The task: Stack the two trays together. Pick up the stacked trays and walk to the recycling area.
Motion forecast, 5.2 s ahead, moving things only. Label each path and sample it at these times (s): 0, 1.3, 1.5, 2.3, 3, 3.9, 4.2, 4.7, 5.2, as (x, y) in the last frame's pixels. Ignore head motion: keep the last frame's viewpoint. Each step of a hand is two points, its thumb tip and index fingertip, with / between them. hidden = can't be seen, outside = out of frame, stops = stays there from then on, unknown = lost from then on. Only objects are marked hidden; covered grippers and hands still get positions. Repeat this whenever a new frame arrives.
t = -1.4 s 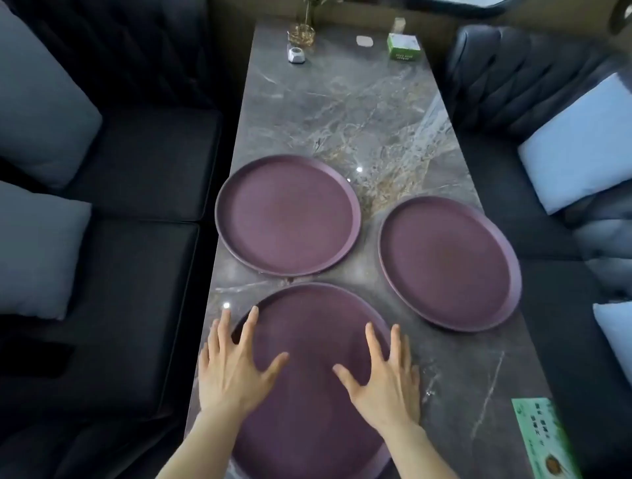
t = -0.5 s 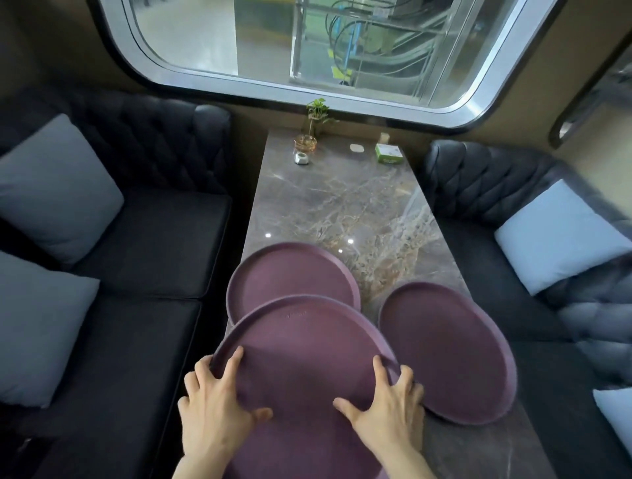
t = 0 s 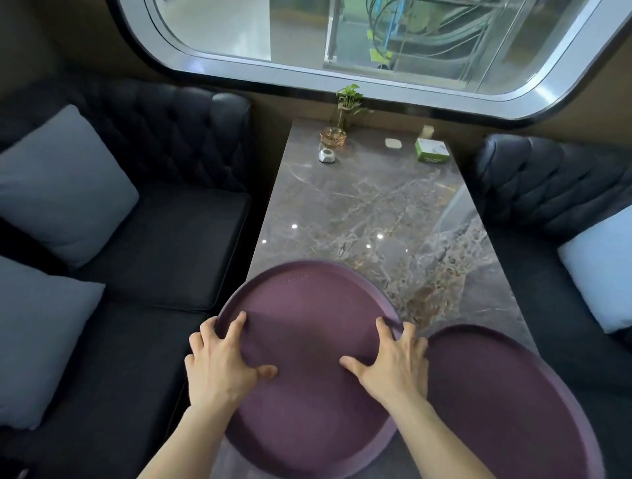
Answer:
round purple tray: (310, 367) (305, 344) (300, 359) outside (526, 435) (515, 428) (515, 428) (521, 434) outside
left hand: (281, 365)/(244, 307) (273, 340)/(248, 306) (275, 356)/(242, 319) (456, 462)/(408, 365) (488, 427)/(447, 364) (479, 417)/(443, 365) (487, 418)/(446, 362) (481, 425)/(436, 353) outside/(369, 429)
right hand: (339, 355)/(382, 315) (333, 337)/(359, 301) (327, 361)/(354, 313) outside/(592, 441) (558, 450)/(577, 403) (544, 442)/(562, 395) (540, 442)/(561, 394) (551, 433)/(599, 404) outside

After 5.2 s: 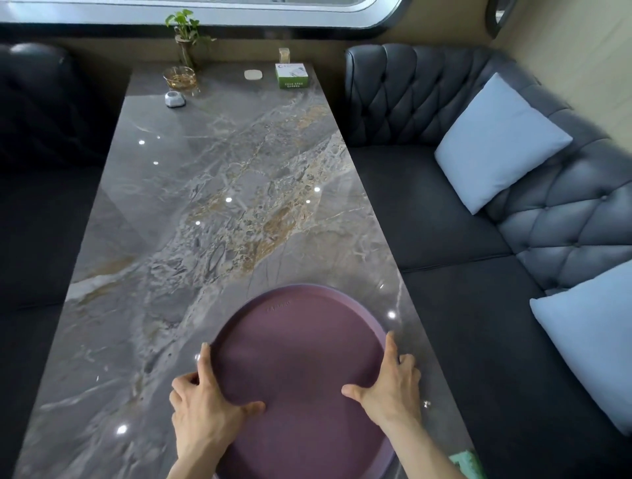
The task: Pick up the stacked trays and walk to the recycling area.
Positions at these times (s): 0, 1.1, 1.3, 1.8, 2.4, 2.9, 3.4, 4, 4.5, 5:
round purple tray: (300, 389) outside (13, 462) hidden hidden hidden hidden hidden hidden hidden
left hand: (269, 404)/(202, 342) outside outside unknown
right hand: (342, 385)/(397, 330) (118, 374)/(379, 174) (178, 431)/(543, 199) unknown

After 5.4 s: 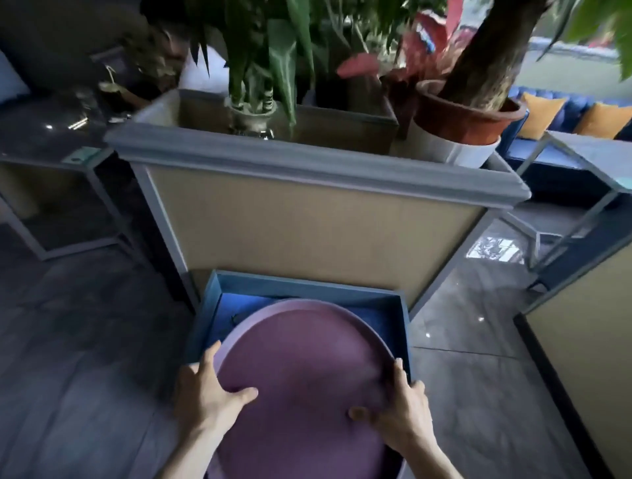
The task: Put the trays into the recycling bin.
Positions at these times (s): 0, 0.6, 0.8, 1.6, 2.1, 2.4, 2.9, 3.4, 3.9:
round purple tray: (304, 400) (300, 375) stops
left hand: (259, 392)/(216, 345) (260, 366)/(231, 337) (259, 366)/(230, 338) (257, 362)/(227, 336) (257, 362)/(228, 334) (257, 362)/(224, 340) (258, 363)/(226, 342) (257, 364)/(224, 338) (291, 409)/(281, 335)
right hand: (347, 408)/(403, 355) (334, 377)/(378, 342) (335, 373)/(378, 341) (338, 373)/(374, 337) (340, 374)/(374, 337) (341, 375)/(372, 337) (342, 373)/(374, 336) (344, 376)/(373, 338) (315, 408)/(327, 337)

